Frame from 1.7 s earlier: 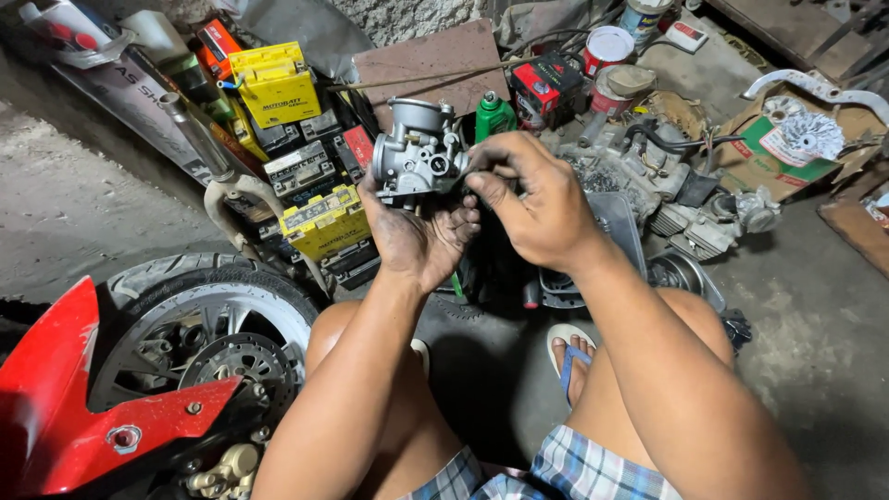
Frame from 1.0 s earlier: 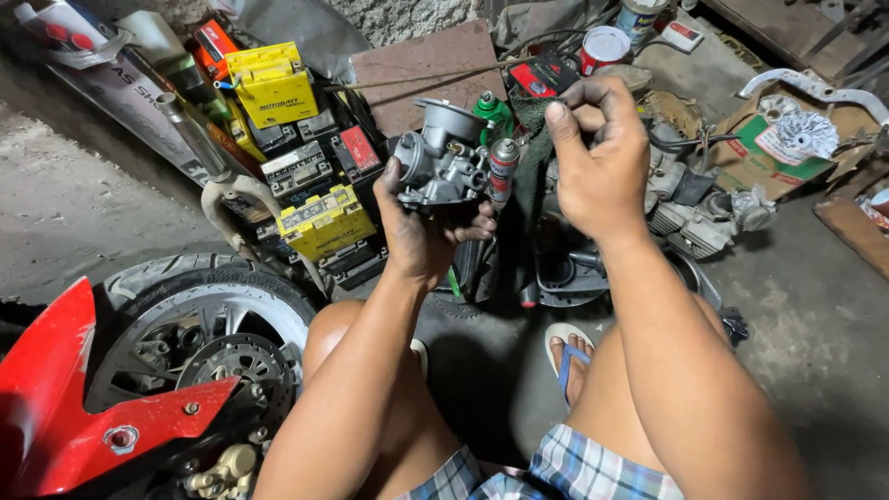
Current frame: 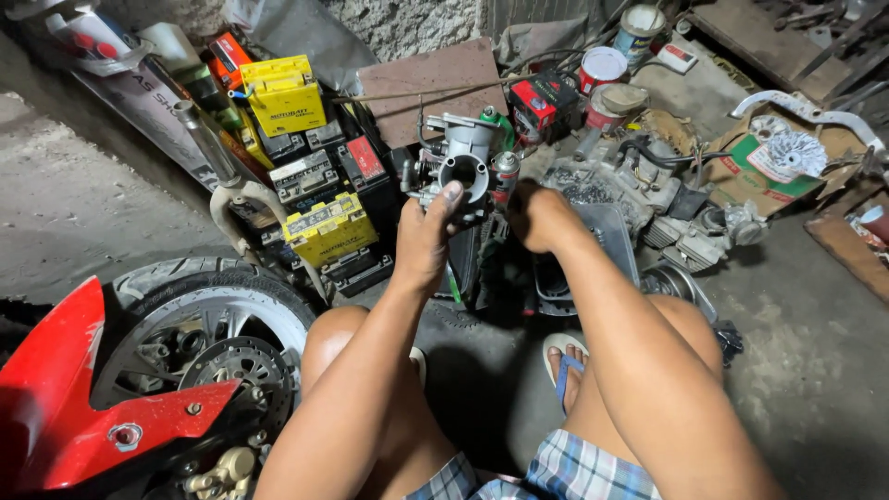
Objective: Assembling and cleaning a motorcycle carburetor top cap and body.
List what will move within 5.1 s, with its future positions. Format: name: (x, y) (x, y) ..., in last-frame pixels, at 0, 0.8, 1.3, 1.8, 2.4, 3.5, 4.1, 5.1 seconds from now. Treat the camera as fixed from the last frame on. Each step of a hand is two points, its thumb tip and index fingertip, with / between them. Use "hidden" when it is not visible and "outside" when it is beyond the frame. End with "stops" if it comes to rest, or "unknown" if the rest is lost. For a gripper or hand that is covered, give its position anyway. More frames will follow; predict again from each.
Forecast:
silver carburetor body: (458, 167) (503, 170) (530, 172) (553, 171) (573, 161) (590, 157) (619, 138) (575, 169)
dark green rag: (503, 257) (535, 267) stops
left hand: (459, 183)/(461, 203) (506, 187)/(493, 215) (546, 194)/(517, 202) (581, 208)/(509, 180) (598, 204)/(513, 156) (616, 196)/(542, 139) (648, 176)/(586, 104) (583, 200)/(539, 149)
right hand: (511, 222)/(516, 209) (559, 149)/(538, 110) (577, 131)/(562, 118) (578, 152)/(580, 148) (663, 92)/(635, 142) (623, 151)/(613, 154) (644, 151)/(635, 156) (612, 212)/(619, 199)

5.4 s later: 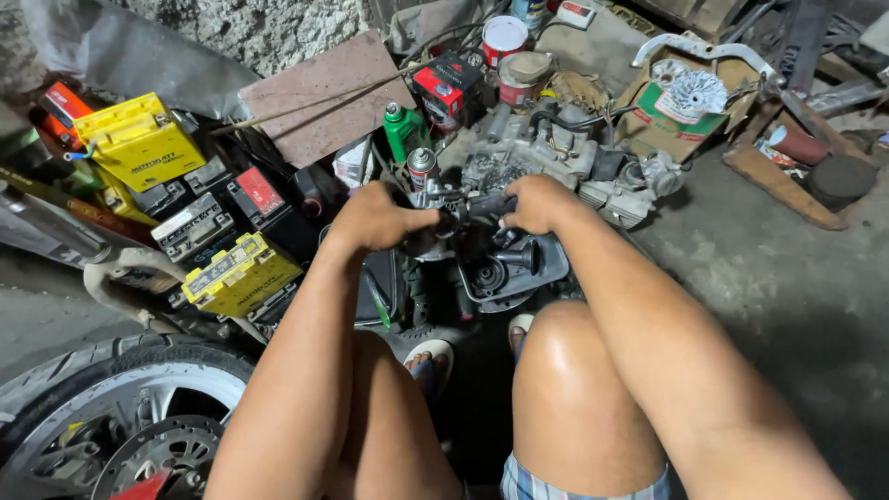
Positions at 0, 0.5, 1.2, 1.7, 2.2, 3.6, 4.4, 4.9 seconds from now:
silver carburetor body: (433, 226) (431, 235) (483, 231) (503, 232) (505, 239) (455, 243) stops
small silver carburetor cap: (489, 208) (502, 226) (522, 196) (525, 166) (519, 166) (469, 161) (357, 155) (328, 164)
left hand: (433, 230)/(399, 213) (413, 224)/(412, 216) (495, 201)/(457, 218) (507, 201)/(467, 209) (502, 212)/(476, 209) (442, 266)/(414, 250) (354, 198)/(324, 142) (337, 208)/(309, 162)
right hand: (504, 219)/(506, 197) (512, 239)/(513, 223) (533, 211)/(540, 201) (531, 183)/(543, 168) (528, 180)/(538, 165) (477, 173)/(487, 157) (381, 164)/(385, 146) (351, 159)/(351, 156)

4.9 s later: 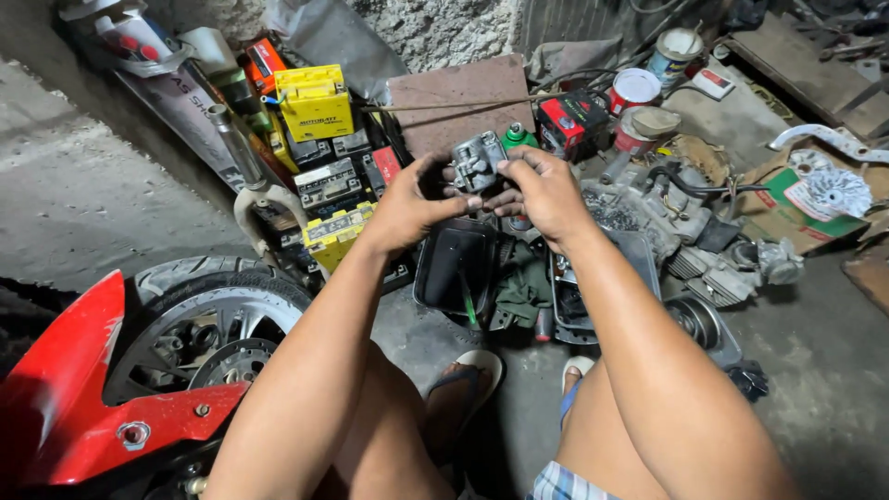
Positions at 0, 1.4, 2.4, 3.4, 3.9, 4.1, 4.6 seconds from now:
small silver carburetor cap: (478, 162) (446, 191) (442, 208) (425, 195) (434, 202) (441, 202) (448, 203)
green-handled cleaning brush: (467, 297) hidden hidden (491, 219) (473, 211) (479, 215) (486, 226)
left hand: (478, 203)/(461, 157) (458, 215)/(438, 178) (449, 228)/(421, 195) (430, 219)/(406, 187) (450, 220)/(421, 188) (454, 220)/(425, 190) (463, 222)/(435, 193)
right hand: (499, 164)/(496, 161) (476, 298)/(488, 284) (486, 276)/(493, 270) (510, 236)/(511, 228) (502, 234)/(499, 226) (498, 232)/(494, 228) (500, 236)/(497, 235)

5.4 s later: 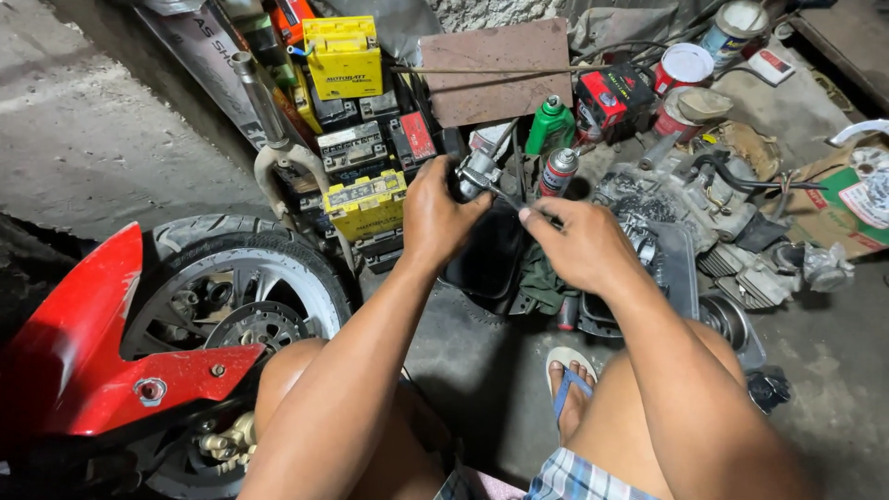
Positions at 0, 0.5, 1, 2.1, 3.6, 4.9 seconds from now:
green-handled cleaning brush: (511, 201) (509, 200) (515, 203) (527, 212) (521, 187) (520, 201)
right hand: (532, 218)/(527, 218) (532, 216)/(527, 215) (543, 223)/(541, 219) (544, 226)/(541, 224) (538, 212)/(537, 213) (549, 218)/(551, 222)

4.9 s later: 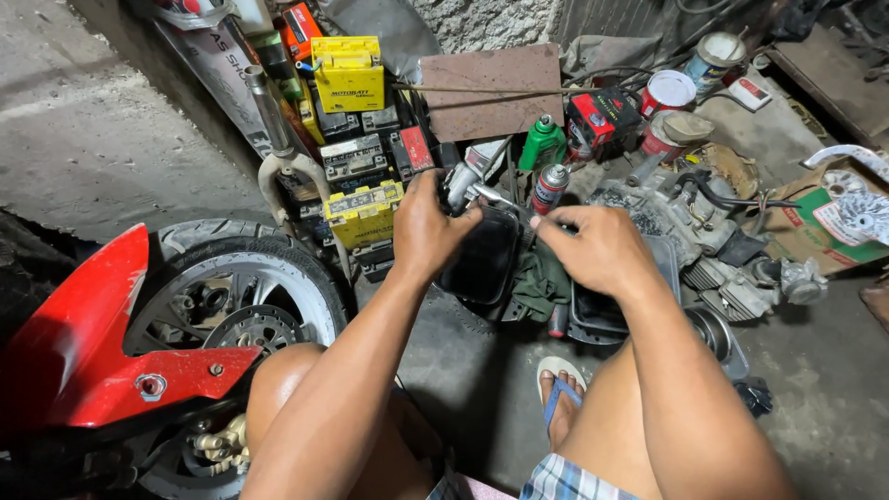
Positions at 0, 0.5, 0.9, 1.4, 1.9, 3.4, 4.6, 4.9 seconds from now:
green-handled cleaning brush: (514, 208) (518, 206) (513, 219) (516, 202) (518, 208) (506, 209) (520, 188) (513, 191)
left hand: (476, 210)/(446, 176) (483, 216)/(455, 177) (481, 217)/(457, 175) (482, 213)/(459, 175) (482, 212)/(459, 176) (482, 212)/(458, 174) (489, 201)/(462, 157) (486, 200)/(455, 160)
right hand: (541, 224)/(543, 229) (545, 229)/(547, 230) (538, 234)/(540, 236) (539, 226)/(538, 228) (539, 226)/(538, 229) (532, 226)/(531, 228) (547, 212)/(540, 210) (538, 217)/(532, 215)

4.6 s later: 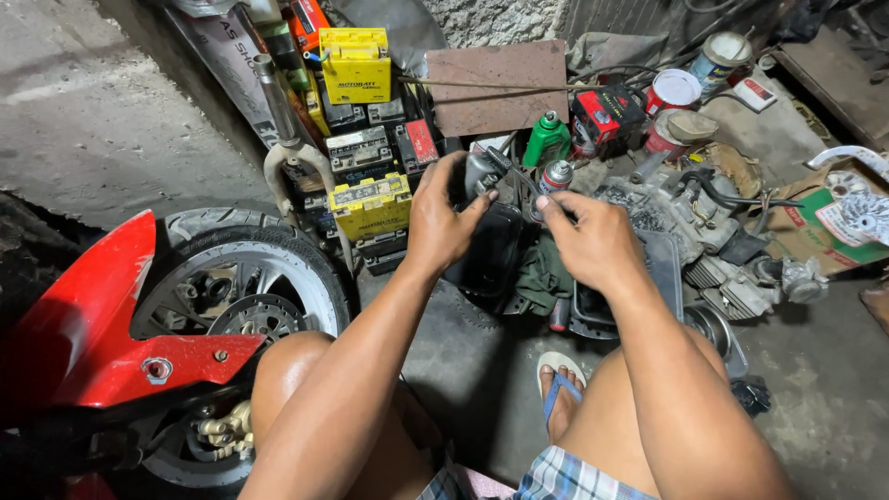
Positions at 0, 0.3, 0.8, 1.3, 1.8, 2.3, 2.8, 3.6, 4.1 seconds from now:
small silver carburetor cap: (483, 172) (478, 173) (475, 174) (473, 171) (475, 173) (470, 158) (476, 161) (486, 164) (477, 163)
green-handled cleaning brush: (525, 182) (518, 185) (518, 183) (504, 197) (522, 182) (513, 188) (530, 175) stops
left hand: (494, 195)/(468, 151) (491, 194)/(461, 153) (491, 198)/(457, 163) (488, 202)/(458, 168) (496, 194)/(459, 163) (482, 183)/(452, 157) (485, 181)/(459, 160) (492, 184)/(470, 163) (482, 180)/(461, 160)
right hand: (552, 206)/(545, 205) (543, 211)/(537, 209) (542, 207)/(536, 206) (529, 220)/(525, 214) (549, 208)/(545, 203) (543, 212)/(537, 208) (552, 206)/(548, 203) (560, 202)/(557, 199) (545, 192)/(555, 196)

